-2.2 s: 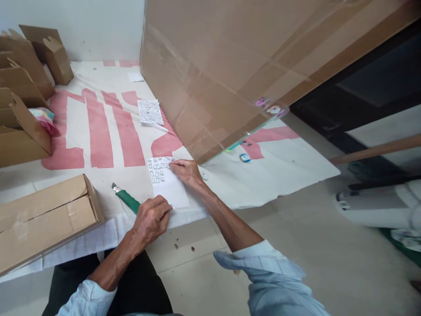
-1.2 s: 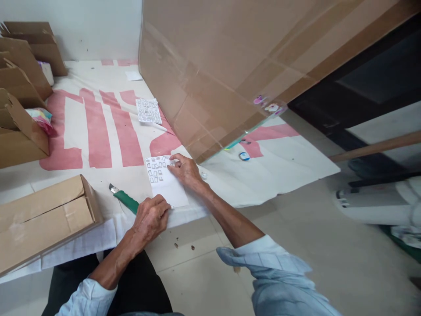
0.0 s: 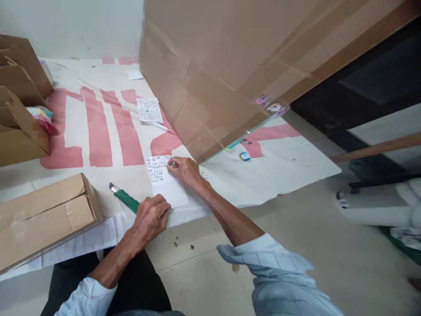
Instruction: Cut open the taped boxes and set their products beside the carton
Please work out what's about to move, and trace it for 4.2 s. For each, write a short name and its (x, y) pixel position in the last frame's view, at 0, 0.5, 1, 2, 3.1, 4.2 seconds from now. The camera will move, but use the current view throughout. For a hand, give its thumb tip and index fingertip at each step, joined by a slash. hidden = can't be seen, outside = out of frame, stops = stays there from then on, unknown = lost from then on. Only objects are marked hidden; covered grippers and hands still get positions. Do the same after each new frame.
left hand: (163, 209)/(170, 213) (160, 206)/(170, 208) (161, 206)/(170, 208) (162, 191)/(162, 189) (160, 192)/(166, 194) (165, 202)/(169, 205)
right hand: (168, 167)/(166, 166) (172, 164)/(168, 163) (174, 160)/(174, 165) (182, 166)/(177, 178) (167, 181)/(171, 192) (171, 163)/(176, 167)

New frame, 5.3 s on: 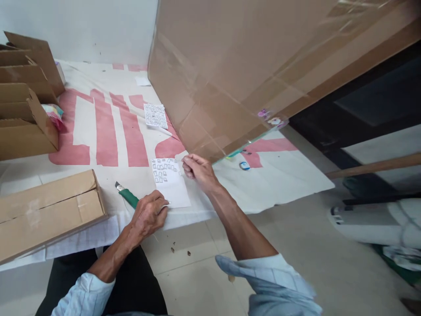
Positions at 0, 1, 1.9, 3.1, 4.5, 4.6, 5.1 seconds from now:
left hand: (164, 207)/(170, 209) (163, 198)/(167, 200) (162, 197)/(168, 199) (159, 200)/(165, 201) (161, 200)/(167, 202) (161, 200)/(167, 202) (160, 197)/(160, 198)
right hand: (180, 158)/(183, 165) (169, 193)/(166, 195) (167, 193)/(167, 198) (175, 173)/(174, 178) (172, 174)/(169, 176) (172, 174)/(169, 176) (176, 170)/(172, 170)

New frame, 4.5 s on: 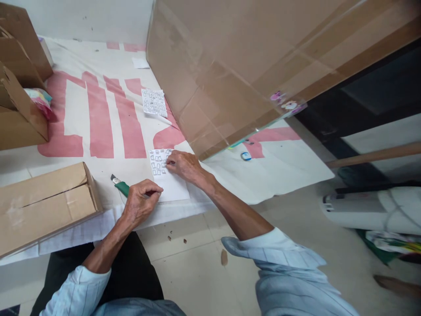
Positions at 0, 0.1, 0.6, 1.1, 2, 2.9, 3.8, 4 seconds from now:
left hand: (158, 193)/(164, 195) (158, 192)/(165, 195) (157, 190)/(157, 191) (165, 189)/(152, 184) (159, 195)/(158, 190) (164, 201)/(168, 201) (161, 180)/(154, 186) (169, 183)/(159, 190)
right hand: (170, 164)/(167, 167) (170, 165)/(167, 167) (174, 161)/(170, 161) (163, 192)/(162, 189) (172, 166)/(173, 168) (180, 165)/(181, 170) (184, 175)/(175, 184) (167, 187)/(166, 184)

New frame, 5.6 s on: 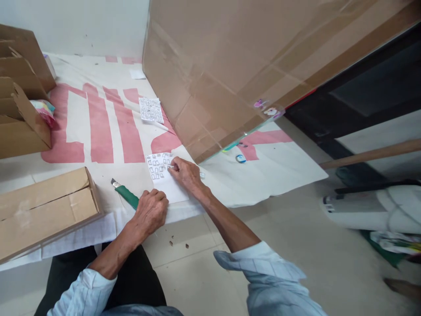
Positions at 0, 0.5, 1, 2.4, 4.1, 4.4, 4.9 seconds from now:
green utility knife: (127, 195) (127, 195) (127, 195) (127, 195) (99, 212) (30, 254) (6, 263)
small cardboard box: (45, 213) (45, 213) (45, 213) (73, 215) (54, 239) stops
left hand: (162, 206)/(163, 212) (161, 209)/(163, 213) (161, 217)/(167, 213) (50, 268)/(8, 213) (3, 303)/outside (6, 304)/(0, 258) (7, 304)/outside
right hand: (171, 169)/(170, 168) (171, 167)/(169, 171) (195, 182)/(189, 195) unknown

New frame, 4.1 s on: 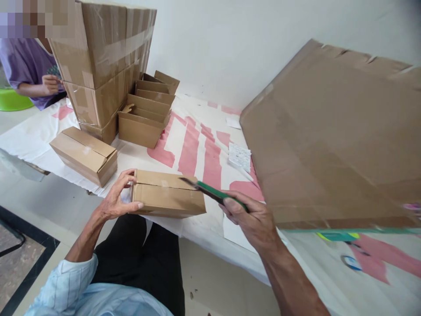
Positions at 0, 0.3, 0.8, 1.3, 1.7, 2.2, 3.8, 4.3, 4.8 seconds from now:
green utility knife: (216, 194) (190, 188) (181, 184) (231, 182) (215, 205) hidden (220, 223) stops
small cardboard box: (168, 193) (169, 194) (169, 194) (166, 192) (166, 188) (165, 187) (174, 202) (174, 198) (185, 200)
colorful printed product packet: hidden hidden hidden hidden hidden hidden (162, 199) (181, 187) (219, 164)
left hand: (143, 205)/(138, 186) (143, 207)/(141, 183) (143, 207)/(141, 184) (142, 200)/(140, 178) (142, 200)/(142, 162) (137, 182)/(138, 160) (153, 214)/(146, 164) (155, 210)/(145, 161) (183, 174)/(167, 140)
right hand: (218, 197)/(209, 196) (192, 190)/(188, 193) (183, 185)/(182, 191) (226, 182)/(235, 185) (216, 213)/(214, 211) (188, 199)/(189, 184) (175, 205)/(172, 197) unknown

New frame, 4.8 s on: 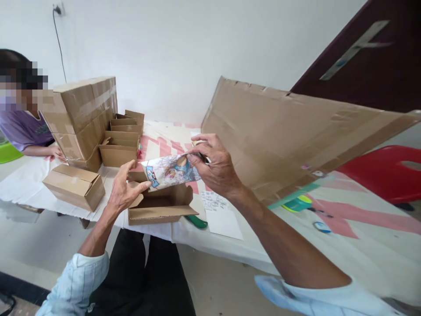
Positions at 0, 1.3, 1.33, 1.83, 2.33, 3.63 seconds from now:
small cardboard box: (160, 204) (158, 201) (158, 201) (158, 201) (158, 201) (169, 198)
colorful printed product packet: (171, 170) (158, 155) (158, 155) (165, 129) (161, 131) (123, 166)
left hand: (150, 183)/(137, 161) (151, 160)/(146, 152) (151, 159)/(146, 153) (149, 136)/(145, 125) (145, 137)/(140, 126) (116, 169)/(109, 162)
right hand: (190, 155)/(186, 158) (171, 151)/(170, 158) (171, 151)/(170, 158) (189, 124)/(183, 135) (187, 130)/(175, 136) (176, 177)/(172, 180)

